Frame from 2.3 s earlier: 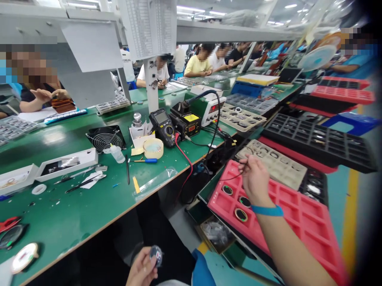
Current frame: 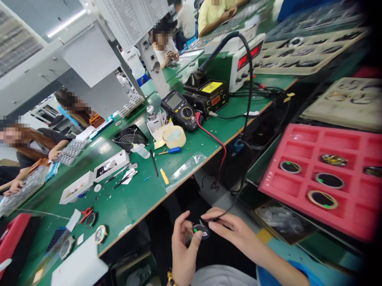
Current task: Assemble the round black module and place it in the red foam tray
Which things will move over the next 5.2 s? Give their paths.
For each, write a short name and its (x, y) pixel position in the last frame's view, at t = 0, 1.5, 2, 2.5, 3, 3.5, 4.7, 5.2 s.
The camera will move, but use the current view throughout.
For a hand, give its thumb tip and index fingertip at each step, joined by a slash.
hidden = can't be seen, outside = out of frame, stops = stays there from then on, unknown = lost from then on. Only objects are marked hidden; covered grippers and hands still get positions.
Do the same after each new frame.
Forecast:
round black module: (201, 230) (200, 234) (197, 231) (194, 225) (195, 227) (193, 235) (204, 242) (203, 241)
thin black power cable: (223, 214) (213, 211) (209, 210) (207, 207) (207, 209) (202, 220) (210, 223) (209, 223)
left hand: (197, 230)/(187, 212) (203, 240)/(199, 222) (203, 238)/(197, 220) (188, 225)/(195, 222) (197, 235)/(198, 224) (196, 248)/(194, 232) (211, 256)/(196, 230) (212, 253)/(196, 228)
right hand: (208, 223)/(201, 219) (199, 221)/(196, 221) (203, 218)/(198, 222) (200, 222)/(201, 222) (197, 225)/(201, 227) (196, 230)/(199, 229) (211, 228)/(206, 227) (210, 229)/(205, 227)

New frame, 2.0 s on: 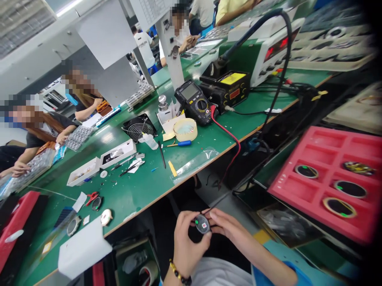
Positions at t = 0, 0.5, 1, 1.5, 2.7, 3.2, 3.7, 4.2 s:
round black module: (202, 224) (199, 218) (201, 220) (197, 228) (208, 236) stops
thin black power cable: (216, 206) (215, 203) (213, 204) (208, 214) (215, 219) (214, 218) (218, 219) (218, 219)
left hand: (207, 232)/(203, 214) (194, 218)/(200, 216) (203, 228)/(203, 218) (202, 240)/(199, 225) (215, 249)/(202, 224) (217, 247)/(202, 221) (213, 243)/(202, 224) (218, 248)/(200, 226)
right hand: (210, 212)/(203, 216) (207, 216)/(207, 216) (202, 219)/(205, 221) (201, 223)/(204, 223) (216, 223)/(211, 221) (216, 224)/(210, 222) stops

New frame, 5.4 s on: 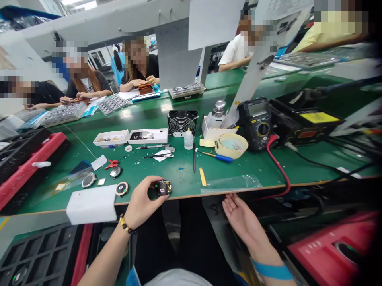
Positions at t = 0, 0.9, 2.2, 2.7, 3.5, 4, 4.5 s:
black tweezers: (156, 156) (152, 153) (197, 195) (196, 195) (200, 186) (215, 177) (211, 170)
right hand: (228, 195)/(230, 193) (152, 154)/(153, 153) (180, 190)/(177, 188) (179, 189)/(177, 187) (189, 183)/(187, 184) (200, 174)/(195, 174) (208, 177)/(207, 165)

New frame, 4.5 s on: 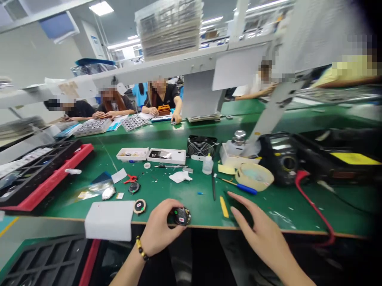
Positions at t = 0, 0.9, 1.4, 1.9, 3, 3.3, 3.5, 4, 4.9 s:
round black module: (181, 216) (187, 226) (224, 250) (256, 262) outside outside (250, 274) (248, 281) (250, 261)
thin black power cable: hidden hidden (261, 242) outside outside outside (282, 284) hidden hidden
left hand: (181, 225)/(184, 210) (193, 236)/(185, 215) (231, 261)/(222, 246) (255, 268)/(253, 258) outside (244, 283)/outside (235, 271)/(250, 270) (241, 279)/(257, 278) (241, 263)/(258, 259)
right hand: (234, 210)/(231, 196) (292, 266)/(290, 252) (260, 241)/(258, 246) (270, 283)/outside outside outside outside/(292, 285) (270, 252)/(269, 240) (242, 192)/(244, 193)

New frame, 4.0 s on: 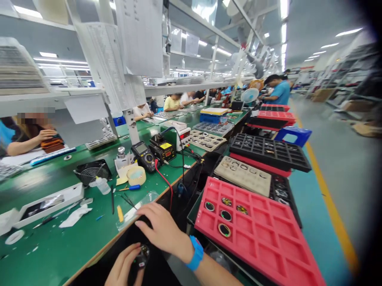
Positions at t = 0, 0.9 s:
round black module: (142, 256) (134, 240)
left hand: (140, 259)/(145, 246) (132, 247)/(135, 233)
right hand: (141, 222)/(140, 214) (126, 192)/(130, 191)

